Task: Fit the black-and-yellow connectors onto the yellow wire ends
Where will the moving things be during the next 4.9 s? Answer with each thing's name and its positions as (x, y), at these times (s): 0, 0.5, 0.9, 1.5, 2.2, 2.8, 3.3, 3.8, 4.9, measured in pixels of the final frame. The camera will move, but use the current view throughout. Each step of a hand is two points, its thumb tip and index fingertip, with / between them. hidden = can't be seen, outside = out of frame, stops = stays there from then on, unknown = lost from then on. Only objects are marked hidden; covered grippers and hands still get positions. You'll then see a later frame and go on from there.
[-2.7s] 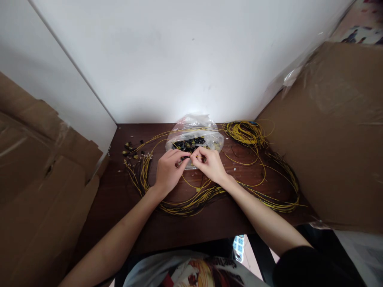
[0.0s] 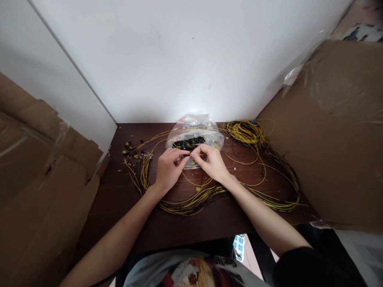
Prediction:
yellow wire: (194, 185) (194, 184) (194, 184) (192, 186) (186, 190) (185, 193) (185, 193) (185, 193) (182, 197)
small black-and-yellow connector: (190, 155) (189, 154) (190, 154) (185, 149) (186, 148) (185, 148) (184, 149) (185, 150) (189, 153)
left hand: (188, 158)/(191, 154) (188, 157)/(190, 154) (188, 157)/(191, 154) (185, 150)/(184, 146) (186, 150)/(186, 145) (187, 153)/(188, 147) (189, 154)/(188, 146) (189, 155)/(189, 146) (189, 156)/(191, 155)
right hand: (193, 154)/(194, 158) (192, 154)/(192, 157) (193, 154)/(193, 157) (192, 153)/(193, 158) (188, 159)/(192, 166) (187, 161)/(190, 169) (188, 161)/(192, 168) (188, 161)/(192, 170) (192, 154)/(190, 151)

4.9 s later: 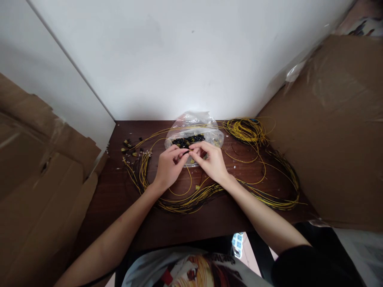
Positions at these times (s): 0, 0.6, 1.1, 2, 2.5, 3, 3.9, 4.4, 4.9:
yellow wire: (181, 195) (180, 197) (178, 197) (173, 191) (171, 189) (171, 188) stops
right hand: (192, 152)/(189, 149) (192, 152)/(191, 154) (193, 150)/(193, 152) (193, 149)/(192, 150) (193, 148)/(192, 148) (196, 146)/(195, 147) (196, 145)/(195, 148) (192, 151)/(190, 151) (190, 153)/(189, 155)

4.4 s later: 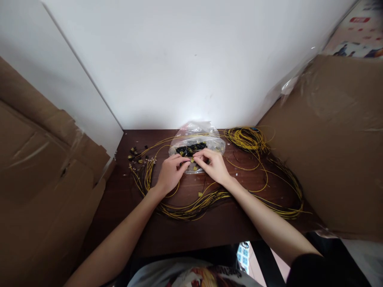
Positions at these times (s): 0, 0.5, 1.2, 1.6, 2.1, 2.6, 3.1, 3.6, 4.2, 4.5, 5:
yellow wire: (174, 194) (174, 193) (171, 191) (171, 191) (171, 190) (184, 164) stops

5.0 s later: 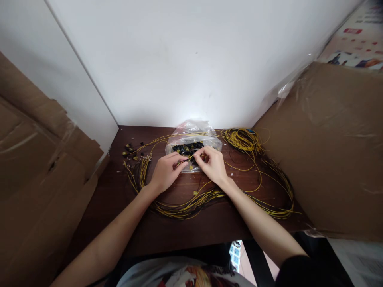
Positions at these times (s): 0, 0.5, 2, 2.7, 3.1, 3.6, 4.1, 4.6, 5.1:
right hand: (197, 155)/(197, 159) (196, 157)/(194, 158) (193, 159)/(191, 157) (198, 155)/(196, 157) (193, 161)/(190, 162) (197, 156)/(195, 158) (195, 160)/(191, 160) (194, 163)/(191, 164) (196, 159)/(194, 162)

